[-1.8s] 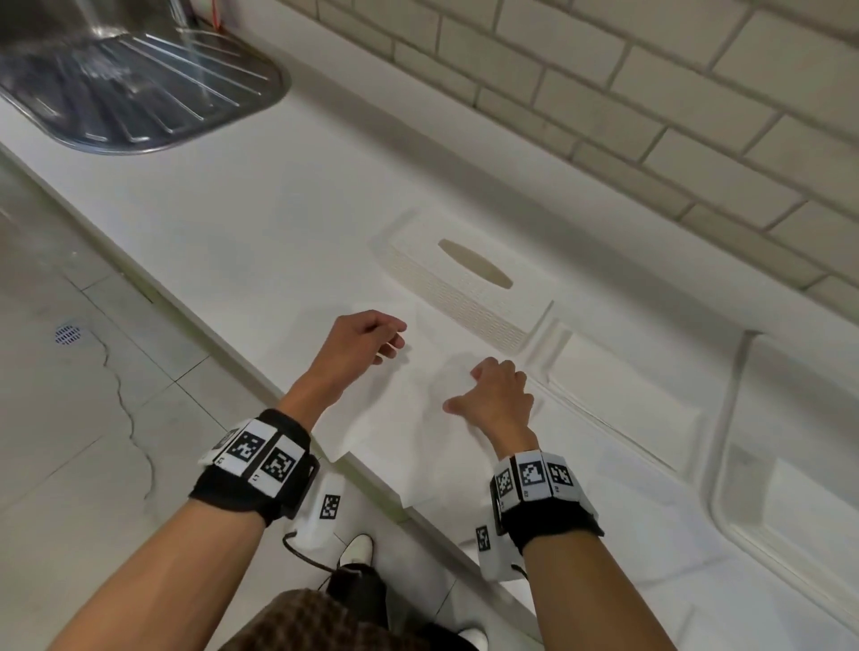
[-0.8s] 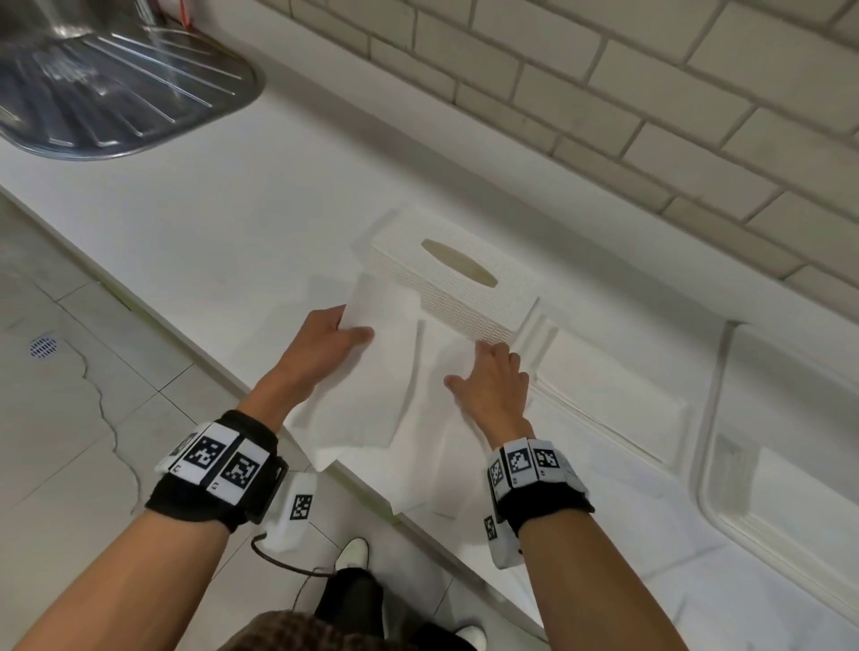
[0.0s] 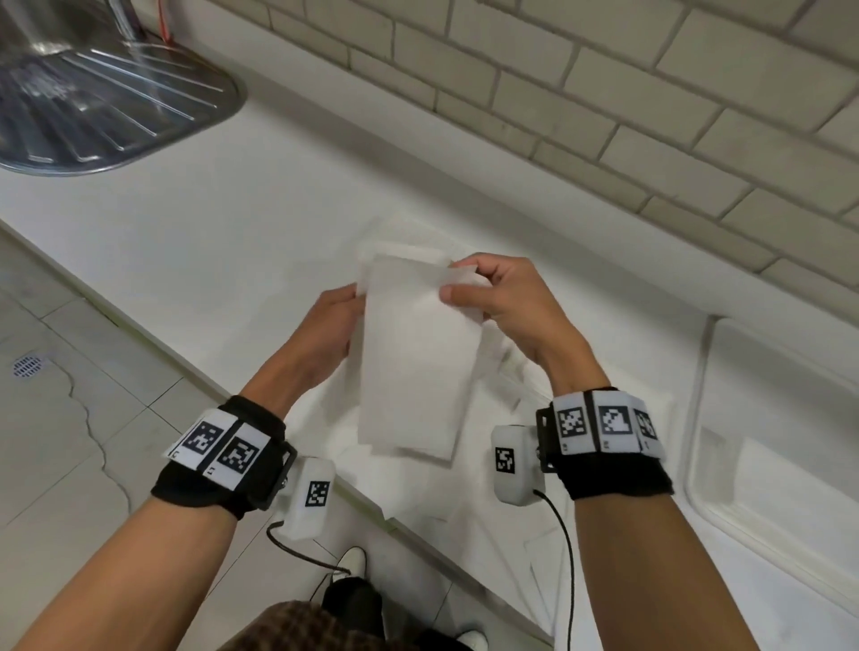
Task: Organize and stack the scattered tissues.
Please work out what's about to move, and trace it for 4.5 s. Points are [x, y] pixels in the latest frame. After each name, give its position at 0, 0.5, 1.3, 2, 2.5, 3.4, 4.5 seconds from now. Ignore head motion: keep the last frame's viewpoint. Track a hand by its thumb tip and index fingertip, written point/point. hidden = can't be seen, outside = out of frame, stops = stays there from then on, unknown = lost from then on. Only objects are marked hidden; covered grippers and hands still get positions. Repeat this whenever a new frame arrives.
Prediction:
bunch of white tissues: [416, 356] [312, 342] [317, 347] [424, 339] [438, 329] [429, 302] [438, 343]
left hand: [383, 298]/[407, 298] [299, 305]/[302, 314] [304, 314]/[309, 304] [396, 292]/[408, 291] [386, 293]/[400, 293] [421, 308]/[418, 284] [424, 336]/[426, 316]
right hand: [442, 294]/[443, 279] [418, 336]/[428, 335] [444, 309]/[444, 289] [463, 324]/[463, 319] [471, 292]/[479, 301] [441, 315]/[445, 292] [444, 333]/[452, 315]

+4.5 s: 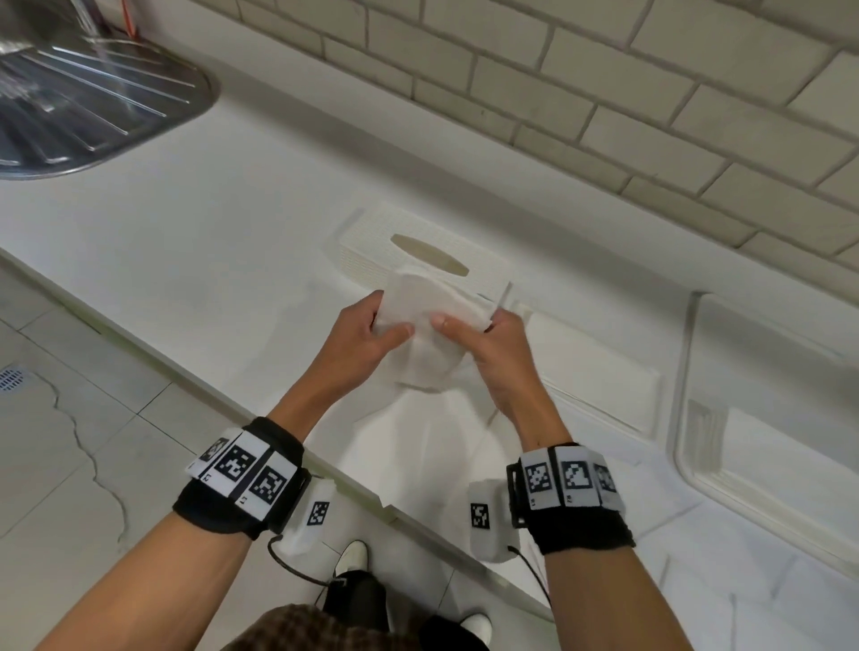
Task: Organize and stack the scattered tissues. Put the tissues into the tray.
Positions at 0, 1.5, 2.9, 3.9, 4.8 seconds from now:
bunch of white tissues: [427, 329] [413, 349] [605, 323] [674, 358] [665, 378]
left hand: [413, 322]/[414, 303] [370, 365]/[364, 339] [454, 307]/[452, 287] [550, 340]/[539, 317] [437, 318]/[447, 312]
right hand: [432, 318]/[440, 300] [445, 369]/[449, 350] [575, 347]/[574, 345] [641, 389]/[646, 388] [480, 383]/[493, 361]

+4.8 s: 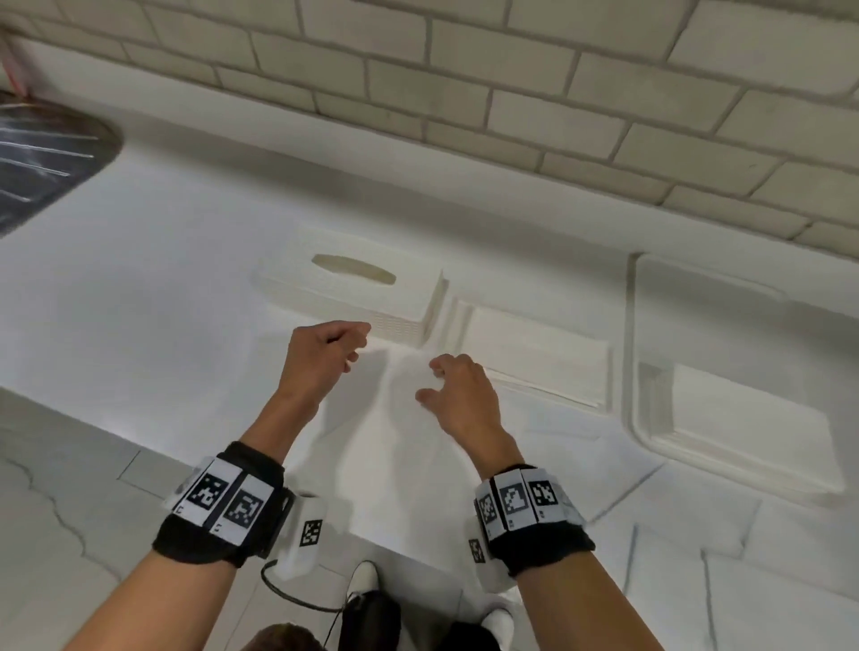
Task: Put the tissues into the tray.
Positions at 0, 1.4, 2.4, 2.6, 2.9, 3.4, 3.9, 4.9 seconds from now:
bunch of white tissues: [396, 436] [351, 365] [411, 337] [413, 372] [389, 374] [379, 366] [423, 391] [445, 383]
left hand: [360, 335]/[370, 326] [335, 335]/[344, 339] [380, 307]/[394, 301] [383, 303]/[414, 310] [378, 348]/[381, 339] [368, 338]/[370, 326] [408, 342]/[420, 335] [457, 402]/[448, 352]
right hand: [422, 390]/[434, 364] [411, 424]/[413, 414] [445, 283]/[457, 281] [440, 308]/[453, 310] [479, 385]/[488, 377] [466, 424]/[478, 397] [429, 347]/[431, 326] [437, 394]/[443, 371]

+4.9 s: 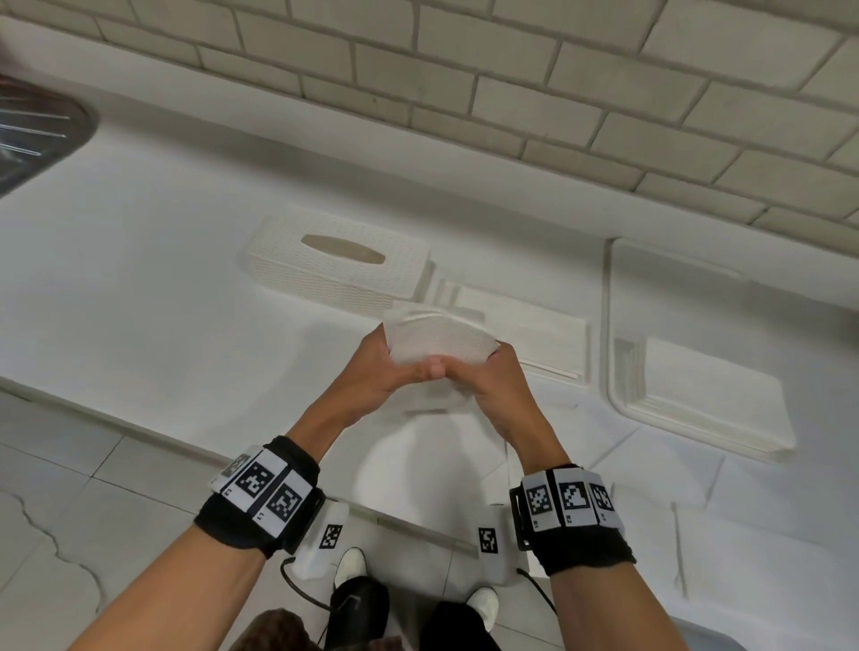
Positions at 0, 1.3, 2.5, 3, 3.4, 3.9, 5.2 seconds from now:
bunch of white tissues: [436, 352] [438, 334] [444, 341] [414, 365] [417, 368] [423, 366] [491, 328]
left hand: [450, 363]/[439, 321] [440, 343]/[420, 307] [387, 358]/[392, 326] [378, 375]/[375, 346] [378, 376]/[370, 347] [382, 367]/[378, 349] [407, 323]/[411, 306]
right hand: [430, 360]/[434, 339] [433, 346]/[437, 327] [504, 329]/[502, 322] [449, 395]/[459, 366] [451, 389]/[463, 359] [461, 387]/[464, 373] [527, 353]/[534, 366]

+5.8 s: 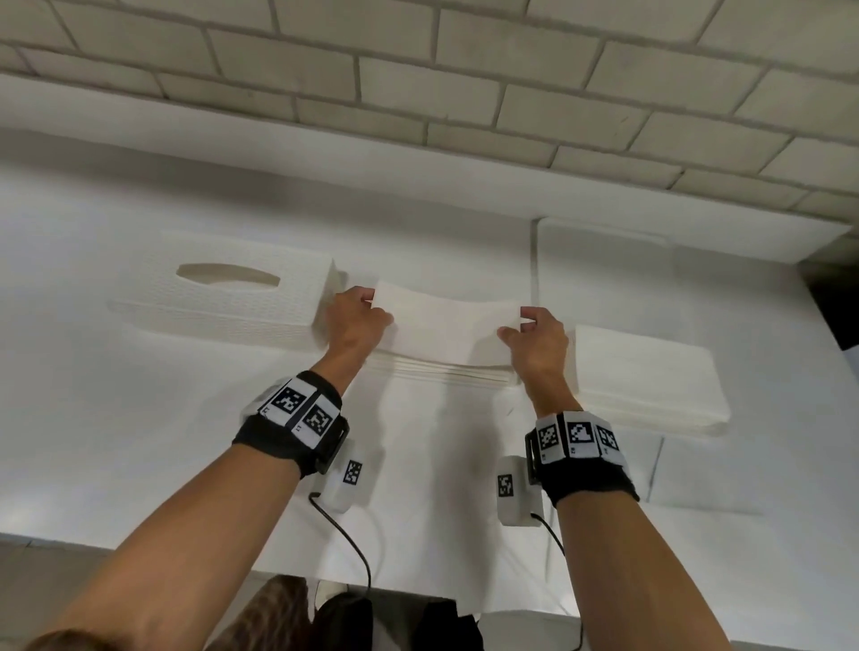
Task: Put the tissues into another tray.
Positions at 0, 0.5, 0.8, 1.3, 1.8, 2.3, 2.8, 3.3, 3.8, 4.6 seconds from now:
bunch of white tissues: [447, 328] [471, 355] stops
bunch of white tissues: hidden [471, 471] [471, 471] [446, 464] [420, 404] [414, 402] [482, 451] [435, 412] [459, 417] [493, 410]
left hand: [387, 314]/[376, 295] [385, 312]/[370, 293] [400, 331]/[403, 318] [473, 432]/[473, 411] [425, 380]/[421, 381] [412, 369]/[420, 369] [481, 379]/[489, 397] [430, 381]/[432, 378] [455, 392]/[462, 385] [463, 353]/[489, 355]
right hand: [503, 326]/[519, 310] [513, 338]/[530, 321] [466, 457]/[467, 401] [461, 418]/[472, 387] [507, 452]/[537, 423] [512, 452]/[523, 430] [516, 392]/[515, 384] [525, 532]/[504, 471] [516, 496]/[502, 471] [542, 351]/[549, 346]

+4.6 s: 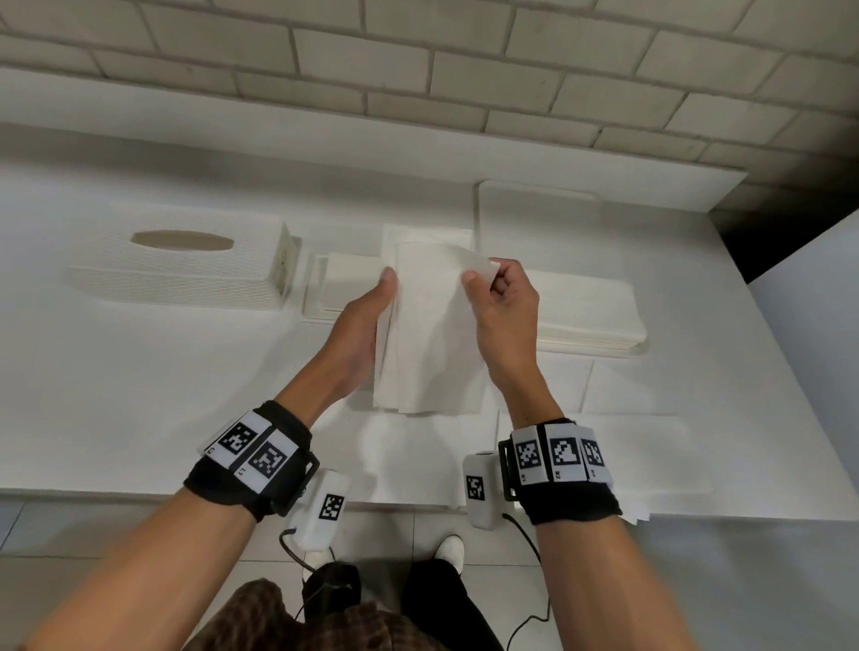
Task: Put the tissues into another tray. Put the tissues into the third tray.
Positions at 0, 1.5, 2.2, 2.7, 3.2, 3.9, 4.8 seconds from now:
bunch of white tissues: [429, 325] [409, 362] [393, 356] [393, 365] [398, 308] [396, 280] [383, 286]
left hand: [399, 277]/[425, 282] [415, 345]/[422, 334] [354, 353]/[357, 331] [340, 366]/[347, 343] [339, 295]/[339, 288] [347, 267]/[347, 263] [528, 279]/[538, 271]
right hand: [469, 272]/[474, 268] [433, 332]/[429, 328] [444, 362]/[438, 346] [445, 377]/[437, 365] [456, 307]/[463, 294] [451, 273]/[462, 256] [617, 320]/[619, 316]

